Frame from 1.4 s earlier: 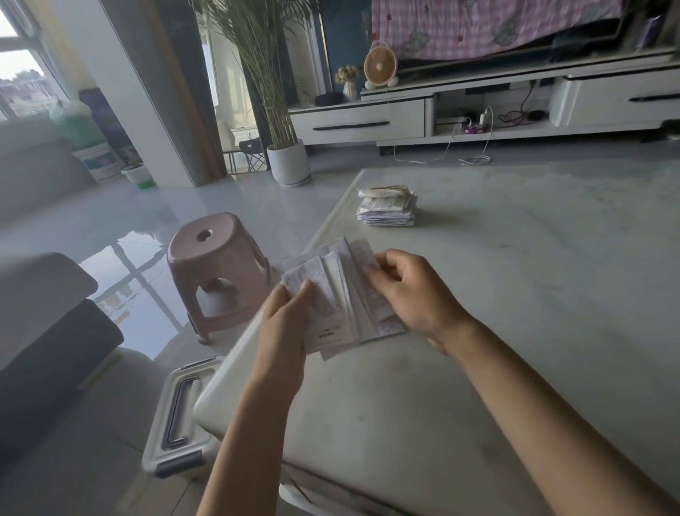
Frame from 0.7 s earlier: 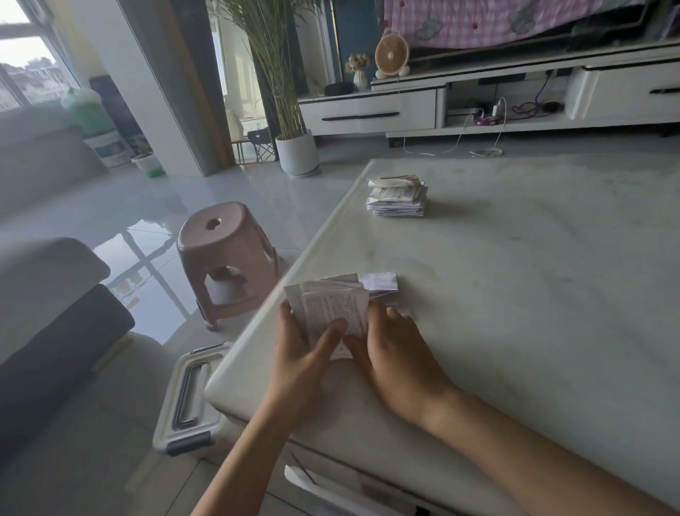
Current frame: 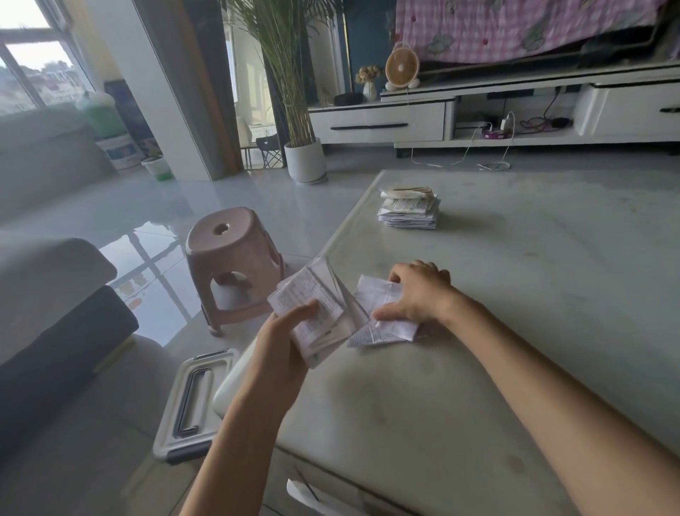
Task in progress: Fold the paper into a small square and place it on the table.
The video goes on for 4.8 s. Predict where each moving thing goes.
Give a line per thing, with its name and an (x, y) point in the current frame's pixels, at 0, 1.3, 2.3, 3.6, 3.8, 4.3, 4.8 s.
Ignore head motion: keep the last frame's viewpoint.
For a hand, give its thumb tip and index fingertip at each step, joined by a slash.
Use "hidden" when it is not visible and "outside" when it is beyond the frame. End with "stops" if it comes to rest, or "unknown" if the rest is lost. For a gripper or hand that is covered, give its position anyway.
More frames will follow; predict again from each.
thick stack of folded printed leaflets: (318, 312) (419, 315) (435, 327) (442, 343) (436, 334) (296, 296) (340, 302)
folded lavender printed leaflet: (367, 336) (367, 336) (367, 336) (367, 336) (367, 336) (367, 336) (455, 287)
left hand: (325, 305)/(328, 287) (429, 327)/(408, 302) (443, 346)/(433, 329) (420, 305)/(425, 317) (416, 291)/(418, 313) (304, 285)/(298, 276) (345, 295)/(343, 278)
right hand: (371, 309)/(389, 281) (417, 333)/(428, 304) (434, 346)/(451, 318) (452, 329)/(455, 326) (447, 319)/(446, 313) (386, 313)/(391, 280) (437, 278)/(443, 279)

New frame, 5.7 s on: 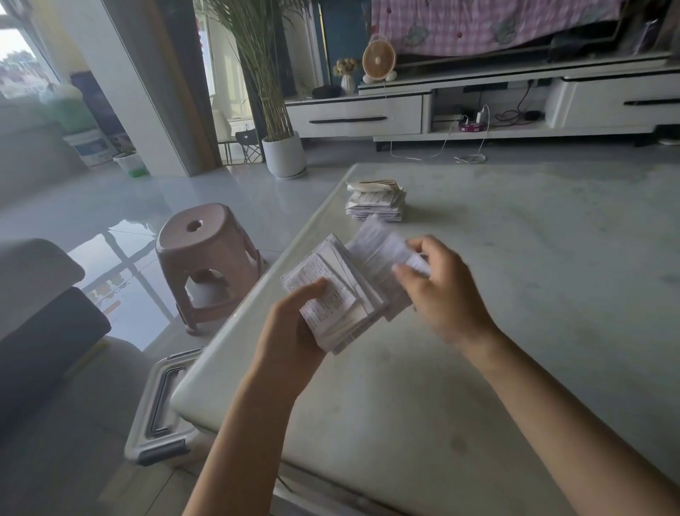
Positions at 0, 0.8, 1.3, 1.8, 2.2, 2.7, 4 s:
thick stack of folded printed leaflets: (333, 295) (362, 292) (372, 312) (381, 332) (390, 332) (399, 325) (377, 236)
left hand: (336, 286)/(351, 266) (363, 288)/(342, 268) (378, 317)/(373, 271) (378, 329)/(391, 286) (389, 334)/(385, 295) (391, 336)/(385, 307) (358, 204)/(356, 200)
right hand: (394, 261)/(393, 260) (385, 316)/(370, 274) (377, 312)/(372, 282) (378, 320)/(389, 282) (392, 334)/(401, 306) (405, 329)/(413, 311) (399, 207)/(407, 218)

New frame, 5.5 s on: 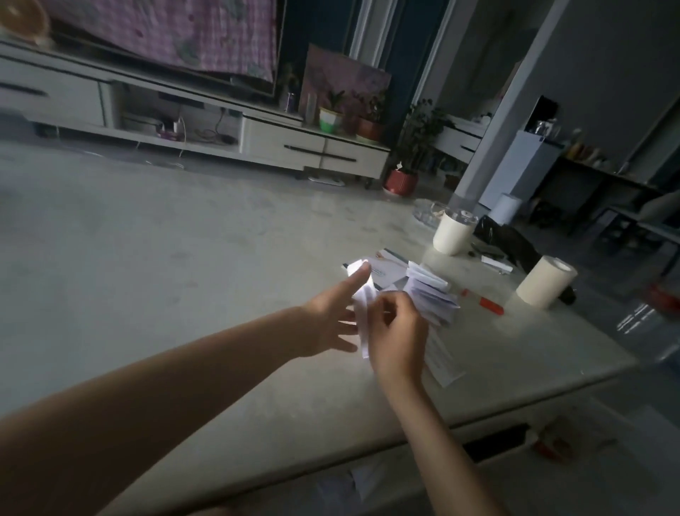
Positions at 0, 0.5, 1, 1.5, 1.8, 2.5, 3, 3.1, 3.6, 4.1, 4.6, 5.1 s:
bunch of folded white papers: (362, 306) (279, 291) (276, 290) (263, 288) (271, 287) (273, 272) (269, 294) (265, 296) (274, 304) (300, 324) (301, 325) (290, 323)
folded leaflet with logo and heading: (443, 362) (443, 362) (443, 362) (443, 362) (443, 362) (443, 362) (443, 362) (443, 362) (443, 362) (358, 299) (302, 329) (328, 305)
left hand: (372, 269)/(380, 307) (278, 285)/(284, 279) (260, 276)/(268, 276) (259, 275)/(272, 277) (261, 277)/(272, 277) (268, 273)/(273, 260) (274, 283)/(280, 279) (272, 285)/(278, 282) (282, 286)/(283, 284) (313, 307)/(322, 303) (285, 291)/(326, 305) (300, 289)/(330, 290)
right hand: (372, 291)/(372, 304) (359, 252)/(359, 248) (305, 274)/(303, 270) (315, 257)/(315, 251) (283, 273)/(283, 266) (274, 276)/(268, 269) (272, 284)/(277, 281) (264, 287)/(270, 281) (435, 323)/(436, 311) (357, 300)/(351, 294) (317, 320)/(319, 308) (334, 306)/(339, 302)

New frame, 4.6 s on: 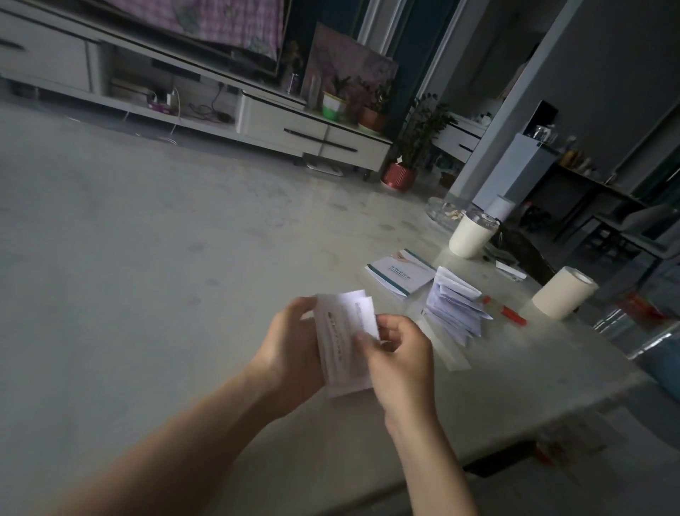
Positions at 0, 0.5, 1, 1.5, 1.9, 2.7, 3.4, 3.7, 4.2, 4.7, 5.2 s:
bunch of folded white papers: (346, 340) (333, 337) (339, 329) (342, 307) (335, 321) (334, 322) (349, 327) (341, 317) (292, 261) (271, 251) (291, 273)
folded leaflet with logo and heading: (342, 343) (370, 317) (384, 310) hidden hidden hidden hidden hidden hidden hidden hidden
folded cream paper: (446, 347) (446, 347) (446, 347) (446, 347) (438, 343) (325, 326) (348, 331) (337, 317) (286, 263) (260, 243) (290, 274)
white booklet with teal edges: (402, 272) (402, 272) (402, 272) (402, 272) (402, 272) (402, 272) (402, 272) (402, 271) (332, 244) (286, 246) (304, 250)
left hand: (328, 300)/(377, 320) (345, 299)/(379, 303) (341, 299)/(345, 299) (340, 323)/(332, 285) (354, 316)/(347, 297) (326, 290)/(350, 304) (358, 318)/(364, 316) (345, 305)/(348, 298) (295, 250)/(302, 248) (280, 235)/(270, 228) (303, 276)/(303, 268)
right hand: (357, 333)/(363, 321) (375, 318)/(380, 314) (367, 322)/(356, 316) (336, 326)/(330, 305) (453, 339)/(463, 338) (332, 333)/(349, 329) (365, 313)/(358, 330) (405, 276)/(419, 293) (336, 282)/(341, 290) (301, 264)/(320, 244) (292, 295)/(309, 282)

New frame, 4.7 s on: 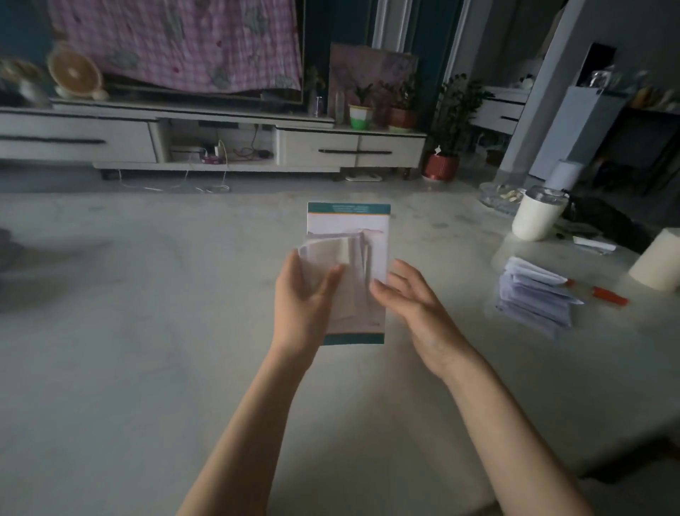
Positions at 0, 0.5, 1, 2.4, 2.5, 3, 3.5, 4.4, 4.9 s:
bunch of folded white papers: (336, 279) (356, 294) (431, 311) (418, 295) (417, 295) (413, 298) (420, 299) (432, 306) (432, 296)
folded cream paper: (328, 277) (359, 298) (453, 311) (443, 295) (438, 294) (428, 297) (434, 299) (440, 297) (442, 297)
white booklet with teal edges: (350, 272) (366, 272) (436, 290) (421, 275) (419, 276) (412, 281) (415, 281) (421, 280) (449, 265)
folded white paper with fine print: (535, 270) (535, 270) (535, 270) (466, 277) (475, 273) (461, 274) (472, 290) hidden hidden
left hand: (341, 262)/(331, 258) (370, 296)/(368, 288) (447, 302)/(441, 295) (428, 284)/(430, 277) (428, 283)/(427, 275) (428, 283)/(429, 275) (431, 286)/(440, 281) (434, 283)/(447, 284) (451, 302)/(454, 279)
right hand: (365, 285)/(379, 261) (361, 314)/(375, 300) (593, 263)/(580, 253) (488, 270)/(484, 260) (490, 280)/(492, 255) (469, 283)/(471, 243) (466, 287)/(457, 286) (429, 282)/(416, 288) (428, 313)/(424, 300)

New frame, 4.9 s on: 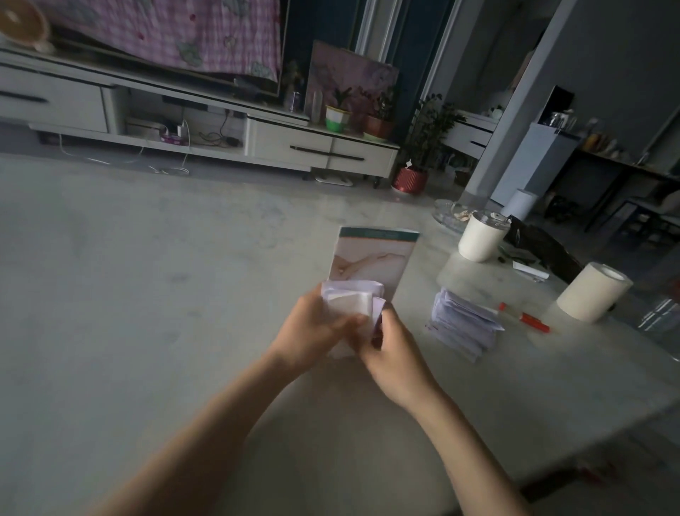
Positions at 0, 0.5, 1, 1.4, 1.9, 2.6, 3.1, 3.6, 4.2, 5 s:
bunch of folded white papers: (353, 309) (363, 316) (369, 314) (361, 313) (344, 308) (347, 310) (349, 308) (345, 309) (349, 313) (345, 305)
folded cream paper: (348, 312) (361, 319) (370, 318) (362, 316) (345, 311) (348, 312) (349, 310) (344, 310) (348, 314) (344, 306)
white booklet with teal edges: (369, 277) (330, 289) (326, 304) (345, 286) (364, 289) (367, 299) (372, 298) (370, 303) (371, 306) (354, 291)
pile of folded lavender leaflets: (465, 319) (465, 319) (465, 319) (465, 319) (472, 327) (478, 333) (486, 279) (420, 267) (426, 262) (385, 283)
left hand: (370, 317)/(375, 293) (340, 294)/(330, 280) (312, 298)/(308, 279) (338, 287)/(358, 297) (362, 300)/(360, 298) (358, 297)/(367, 304) (359, 293)/(373, 291) (355, 293)/(369, 289) (360, 298)/(372, 295) (348, 284)/(325, 276)
right hand: (349, 327)/(347, 312) (363, 320)/(366, 317) (369, 319)/(372, 318) (361, 317)/(362, 311) (441, 280)/(428, 275) (448, 336)/(467, 328) (486, 268)/(486, 266) (427, 253)/(435, 251) (437, 253)/(445, 247) (385, 287)/(377, 279)

